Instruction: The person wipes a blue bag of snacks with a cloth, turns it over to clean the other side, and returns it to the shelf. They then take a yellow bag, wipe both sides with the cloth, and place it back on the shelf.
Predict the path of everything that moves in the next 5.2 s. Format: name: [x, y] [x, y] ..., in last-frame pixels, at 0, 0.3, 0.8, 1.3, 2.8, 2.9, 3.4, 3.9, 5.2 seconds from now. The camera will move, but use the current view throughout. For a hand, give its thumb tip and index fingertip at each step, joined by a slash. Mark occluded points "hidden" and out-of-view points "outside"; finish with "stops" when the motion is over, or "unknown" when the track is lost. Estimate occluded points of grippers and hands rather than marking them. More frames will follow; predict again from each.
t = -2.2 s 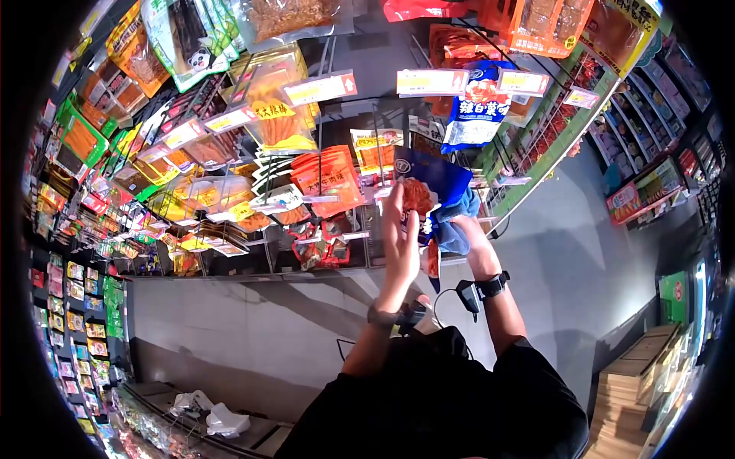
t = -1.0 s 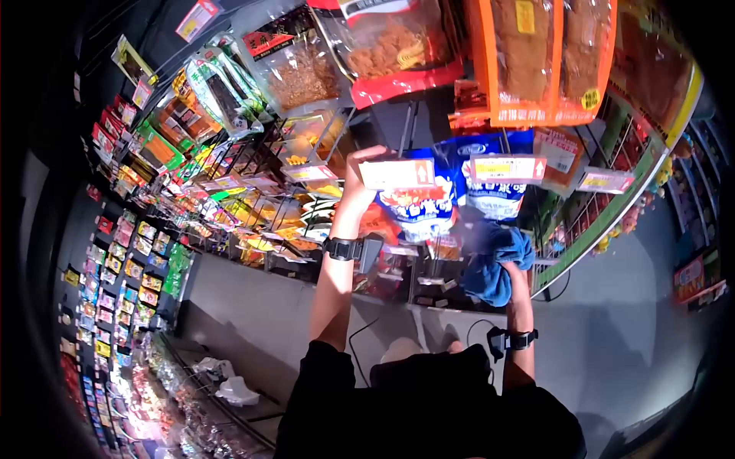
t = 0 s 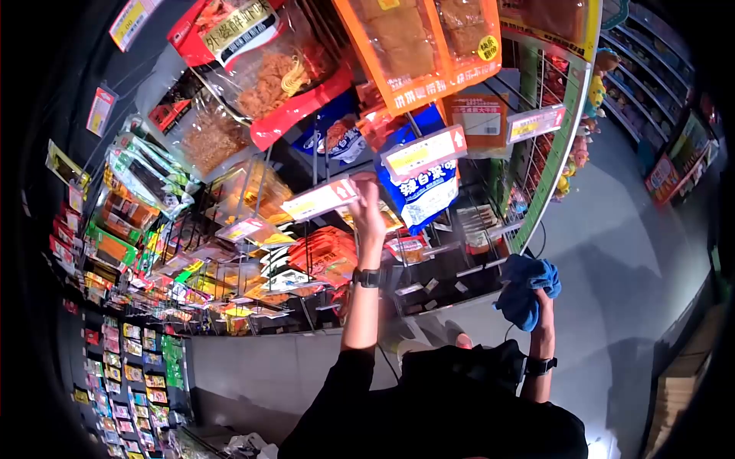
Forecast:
blue snack bag: [423, 177] [433, 177] [423, 248] [389, 260] [374, 288] [383, 294] [388, 265] [410, 271] [424, 277]
blue cloth: [527, 289] [524, 280] [515, 280] [409, 289] [407, 270] [406, 253] [414, 306] [455, 277] [447, 286]
left hand: [370, 181]/[363, 176] [422, 198]/[415, 188] [396, 267]/[404, 242] [388, 291]/[391, 272] [343, 303]/[358, 280] [355, 309]/[365, 286] [366, 312]/[379, 266] [372, 287]/[355, 270] [418, 306]/[414, 276]
right hand: [534, 287]/[532, 273] [535, 277]/[529, 264] [498, 313]/[498, 283] [403, 320]/[402, 281] [399, 296]/[400, 260] [395, 282]/[394, 247] [401, 330]/[402, 311] [442, 295]/[439, 274] [445, 304]/[435, 281]

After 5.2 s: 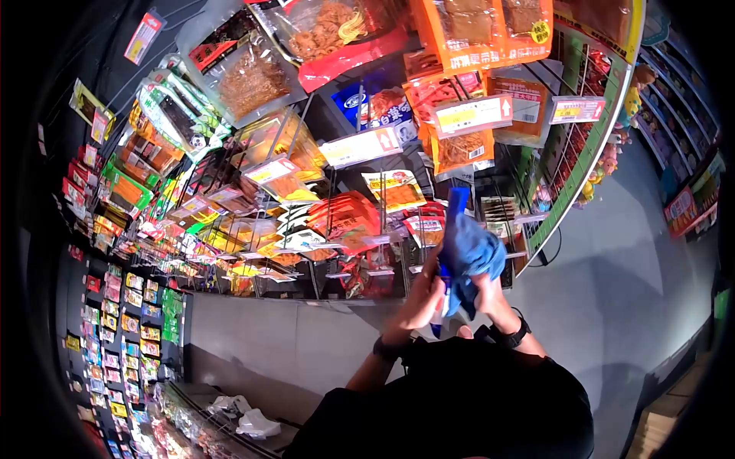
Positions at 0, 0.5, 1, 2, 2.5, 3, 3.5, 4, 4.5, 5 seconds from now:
blue snack bag: [449, 247] [419, 245] [444, 245] [399, 240] [411, 239] [402, 189] [400, 181] [383, 161] [385, 117] [385, 117]
blue cloth: [473, 258] [449, 288] [474, 246] [450, 275] [460, 259] [452, 209] [449, 201] [452, 224] [500, 260] [515, 264]
left hand: [441, 274]/[440, 245] [395, 269]/[408, 252] [419, 282]/[435, 253] [374, 265]/[389, 249] [384, 254]/[401, 239] [367, 157]/[361, 145] [349, 142]/[350, 138] [353, 106]/[350, 107] [321, 186]/[320, 179] [272, 180]/[273, 180]
right hand: [469, 275]/[461, 251] [456, 317]/[449, 301] [458, 280]/[455, 259] [439, 299]/[444, 258] [448, 269]/[446, 249] [440, 216]/[436, 198] [435, 209]/[434, 189] [457, 213]/[454, 199] [530, 257]/[515, 240] [558, 259]/[537, 237]

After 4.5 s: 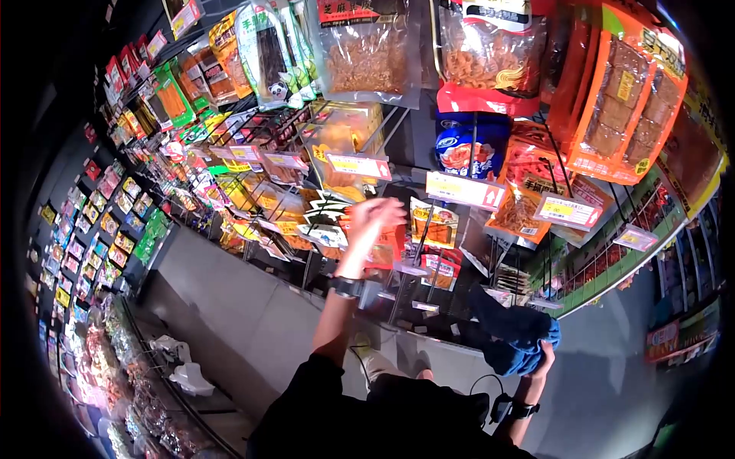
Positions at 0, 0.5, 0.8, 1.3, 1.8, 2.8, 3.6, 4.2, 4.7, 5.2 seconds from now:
blue cloth: [518, 334] [529, 342] [538, 365] [489, 324] [358, 261] [241, 274] [251, 299] [245, 295] [245, 235] [246, 285]
yellow snack bag: [347, 151] [347, 152] [341, 192] [336, 265] [281, 254] [236, 223] [222, 243] [204, 256] [226, 258] [229, 246]
left hand: [391, 199]/[391, 192] [333, 166]/[332, 166] [316, 175]/[320, 172] [307, 280]/[318, 269] [280, 284]/[292, 261] [210, 233]/[233, 219] [196, 254]/[214, 243] [184, 276]/[202, 257] [205, 273]/[222, 269] [203, 264]/[221, 259]
right hand: [545, 341]/[536, 321] [567, 351]/[556, 326] [561, 352]/[550, 330] [481, 319]/[469, 302] [357, 316]/[362, 296] [236, 300]/[238, 275] [245, 325]/[253, 308] [239, 319]/[244, 303] [235, 254]/[241, 243] [236, 302]/[244, 278]

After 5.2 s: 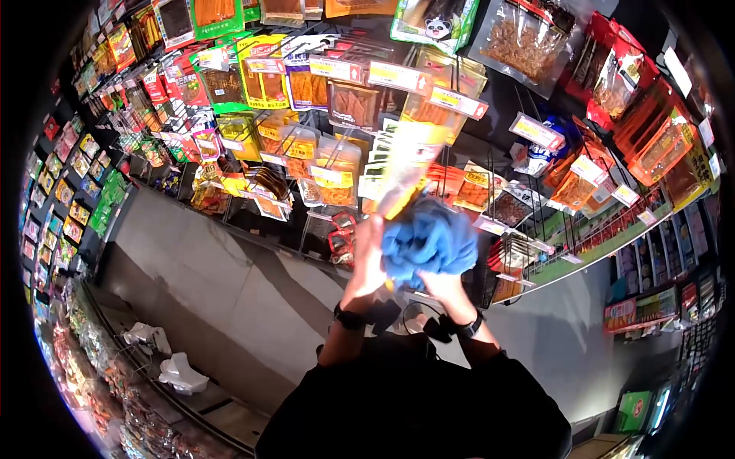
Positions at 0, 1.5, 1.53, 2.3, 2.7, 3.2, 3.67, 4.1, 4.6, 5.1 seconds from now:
blue cloth: [430, 241] [421, 247] [426, 238] [407, 233] [433, 160] [409, 252] [436, 186] [445, 247] [493, 245] [481, 236]
yellow snack bag: [405, 189] [406, 194] [410, 196] [386, 184] [386, 226] [362, 198] [387, 211] [426, 193] [459, 211] [414, 200]
left hand: [360, 216]/[393, 208] [357, 223]/[399, 207] [362, 226]/[402, 212] [348, 222]/[363, 198] [350, 229]/[365, 205] [324, 212]/[343, 192] [355, 219]/[374, 190] [398, 226]/[428, 194] [356, 198]/[366, 196] [409, 229]/[420, 219]
right hand: [407, 267]/[421, 232] [413, 293]/[424, 261] [416, 283]/[428, 252] [400, 281]/[407, 249] [414, 176]/[421, 141] [394, 276]/[405, 251] [414, 215]/[420, 195] [411, 276]/[418, 241] [475, 248]/[457, 237] [442, 246]/[454, 234]

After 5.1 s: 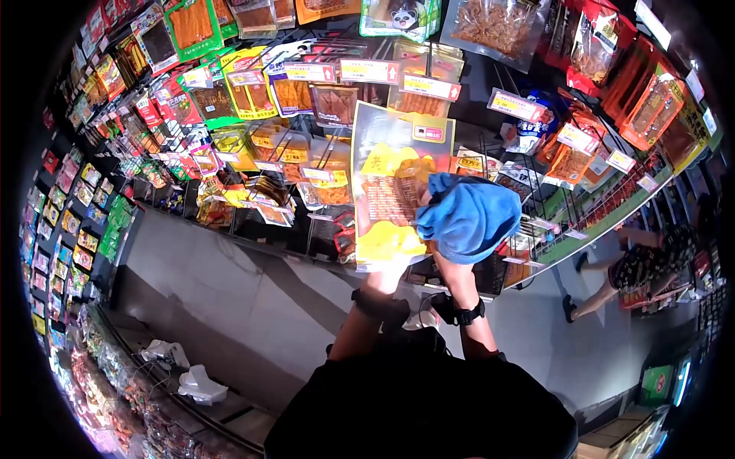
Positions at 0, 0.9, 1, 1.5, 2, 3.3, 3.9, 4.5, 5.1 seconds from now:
blue cloth: [470, 216] [417, 226] [410, 254] [400, 208] [427, 189] [423, 200] [442, 175] [467, 175] [466, 204]
yellow snack bag: [397, 187] [360, 200] [356, 194] [354, 192] [386, 199] [395, 213] [418, 213] [432, 213] [428, 213]
left hand: [394, 215]/[405, 206] [356, 220]/[351, 181] [337, 221]/[345, 186] [342, 224]/[345, 183] [377, 231]/[369, 182] [388, 223]/[396, 196] [402, 218]/[413, 191] [425, 225]/[416, 194] [425, 233]/[417, 189]
right hand: [432, 230]/[442, 217] [396, 249]/[395, 227] [393, 275]/[389, 255] [393, 230]/[387, 218] [409, 205]/[407, 191] [406, 225]/[411, 204] [416, 201]/[421, 177] [439, 205]/[435, 198] [443, 230]/[439, 216]

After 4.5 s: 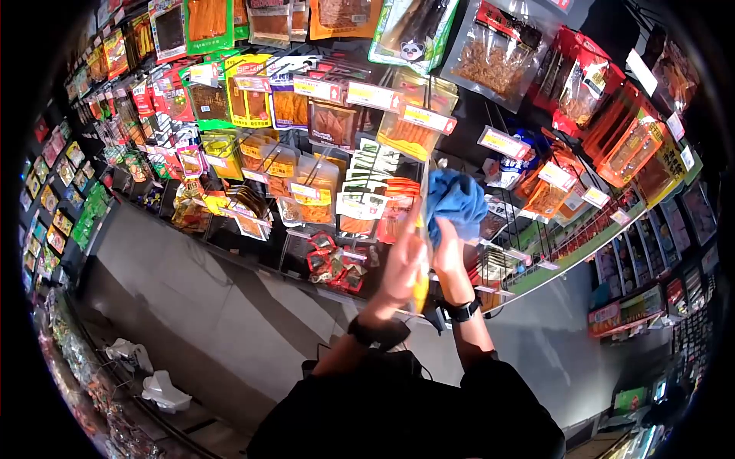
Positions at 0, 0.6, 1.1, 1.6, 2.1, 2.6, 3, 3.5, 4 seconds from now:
blue cloth: [456, 203] [453, 229] [449, 245] [425, 273] [424, 290] [438, 263] [450, 263] [422, 266] [439, 229]
yellow snack bag: [423, 235] [421, 234] [413, 232] [404, 217] [410, 219] [412, 232] [429, 236] [392, 223] [404, 240]
left hand: [416, 245]/[408, 217] [418, 252]/[412, 212] [395, 244]/[410, 218] [372, 229]/[403, 218] [378, 228]/[408, 220] [389, 246]/[399, 227] [404, 249]/[416, 230] [382, 255]/[378, 239] [383, 237]/[398, 233]
right hand: [428, 228]/[424, 222] [430, 252]/[426, 239] [432, 251]/[426, 241] [415, 294]/[417, 274] [415, 294]/[424, 265] [418, 279]/[426, 253] [433, 275]/[437, 253] [409, 285]/[413, 259] [419, 245]/[428, 221]

